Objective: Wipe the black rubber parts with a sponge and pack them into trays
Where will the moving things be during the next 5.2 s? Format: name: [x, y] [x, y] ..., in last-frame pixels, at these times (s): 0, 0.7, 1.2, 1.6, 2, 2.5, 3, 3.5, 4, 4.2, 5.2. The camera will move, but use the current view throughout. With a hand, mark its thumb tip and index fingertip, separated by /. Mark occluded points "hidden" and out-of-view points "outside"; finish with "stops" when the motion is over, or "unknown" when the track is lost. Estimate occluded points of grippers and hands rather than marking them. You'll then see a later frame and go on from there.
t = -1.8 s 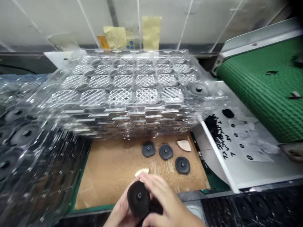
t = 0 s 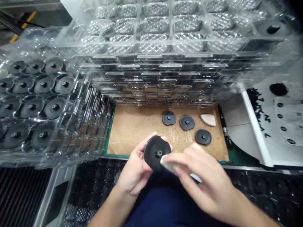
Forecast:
black oval rubber part: [158, 153] [166, 140] [149, 130] [146, 133] [147, 139] [145, 137] [137, 131] [150, 138] [148, 141] [156, 143] [155, 152]
beige wedge sponge: [169, 165] [187, 136] [169, 147] [162, 139] [159, 153] [161, 146] [170, 144] [152, 145] [173, 154] [155, 150] [162, 165]
left hand: [156, 165]/[157, 133] [151, 146]/[156, 128] [142, 136]/[147, 125] [146, 142]/[146, 127] [151, 150]/[145, 129] [151, 145]/[143, 128] [138, 140]/[138, 126] [154, 145]/[149, 128] [148, 150]/[146, 127] [158, 151]/[154, 130] [163, 157]/[158, 138]
right hand: [174, 164]/[161, 160] [184, 140]/[177, 135] [166, 148]/[167, 142] [166, 144]/[160, 138] [164, 150]/[154, 147] [162, 151]/[153, 146] [168, 138]/[163, 141] [162, 145]/[155, 136] [173, 153]/[166, 152] [171, 156]/[160, 149] [159, 158]/[147, 158]

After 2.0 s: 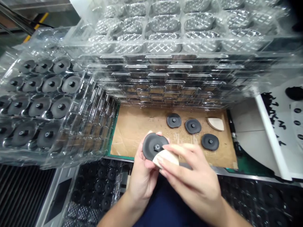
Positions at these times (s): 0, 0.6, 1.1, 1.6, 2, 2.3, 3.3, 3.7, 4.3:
black oval rubber part: [156, 147] [154, 144] [148, 139] [158, 145] [156, 149] [164, 151] [162, 158] [169, 168] hidden
beige wedge sponge: [166, 160] [168, 152] [175, 149] [159, 151] [180, 161] [164, 157] [171, 176] [189, 172] [167, 146]
left hand: [159, 157]/[152, 134] [159, 153]/[150, 132] [145, 146]/[144, 129] [162, 152]/[155, 132] [156, 158]/[153, 132] [166, 160]/[161, 135] [171, 166]/[165, 143] [168, 181]/[168, 147] unknown
right hand: [171, 158]/[162, 154] [170, 158]/[160, 153] [175, 143]/[168, 146] [171, 153]/[163, 143] [181, 161]/[173, 159] [180, 166]/[169, 158] [167, 168]/[155, 166] [187, 171]/[176, 168] [176, 154]/[163, 152]

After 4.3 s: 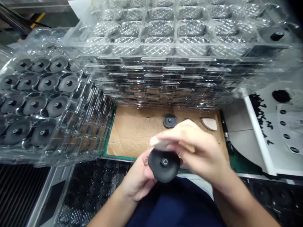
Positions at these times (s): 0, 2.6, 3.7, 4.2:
black oval rubber part: hidden [166, 172] [166, 167] [153, 157]
beige wedge sponge: [161, 143] [151, 154] [153, 155] [179, 147]
right hand: [169, 150]/[157, 148] [176, 161]/[156, 160] [174, 158]/[155, 161] [178, 147]/[173, 141]

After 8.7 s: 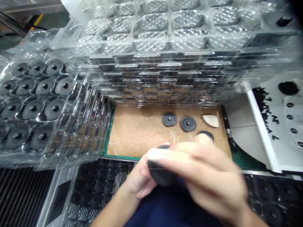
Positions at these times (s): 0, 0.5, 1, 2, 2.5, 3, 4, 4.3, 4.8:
black oval rubber part: [162, 166] [156, 158] [158, 154] [153, 145] [158, 153] [158, 165] [148, 150] [151, 155] [164, 155]
beige wedge sponge: [157, 154] [167, 159] [161, 159] [149, 158] [173, 156] [158, 149] [174, 148] [166, 140] [164, 141]
left hand: [150, 167]/[170, 146] [148, 167]/[161, 140] [148, 166]/[158, 137] [156, 155]/[152, 134] [152, 162]/[158, 137] [152, 160]/[164, 145] [142, 161]/[146, 135] [129, 157]/[155, 139] [168, 170]/[139, 140]
right hand: [182, 156]/[166, 151] [173, 164]/[159, 160] unknown

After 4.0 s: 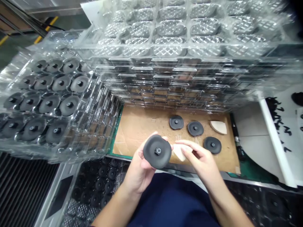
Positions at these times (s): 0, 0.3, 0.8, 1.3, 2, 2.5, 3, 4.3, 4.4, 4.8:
black oval rubber part: [157, 151] [160, 156] [172, 158] [168, 156] [249, 30] [250, 34] stops
black oval rubber part: hidden hidden hidden outside outside outside outside [161, 150] [154, 150] [138, 140]
beige wedge sponge: [181, 151] [172, 143] [170, 143] [168, 144] [168, 144] [168, 144] [168, 144] [168, 144] [168, 144] [164, 143]
left hand: [154, 162]/[156, 136] [141, 157]/[165, 141] [176, 174]/[154, 141] [164, 157]/[162, 162] outside/[256, 15] unknown
right hand: [180, 147]/[173, 146] [168, 146]/[164, 139] [189, 162]/[188, 145] [186, 164]/[176, 168] [174, 149]/[175, 150] [174, 148]/[175, 150] [175, 149]/[175, 151] [163, 144]/[160, 161] [157, 145]/[152, 161] [162, 148]/[164, 139]

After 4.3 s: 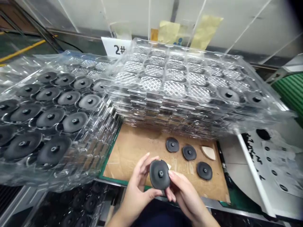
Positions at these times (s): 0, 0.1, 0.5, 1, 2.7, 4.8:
black oval rubber part: [160, 175] [153, 175] [137, 162] [145, 165] hidden [172, 187]
beige wedge sponge: [169, 166] [169, 166] [162, 167] [159, 177] [190, 177] [186, 158]
left hand: [161, 192]/[149, 155] [150, 192]/[144, 157] [126, 166]/[132, 153] [138, 168]/[141, 154] unknown
right hand: [166, 169]/[162, 188] [160, 170]/[152, 188] [160, 172]/[161, 162] [160, 171]/[157, 169] [204, 181]/[189, 177] [195, 166]/[182, 161]

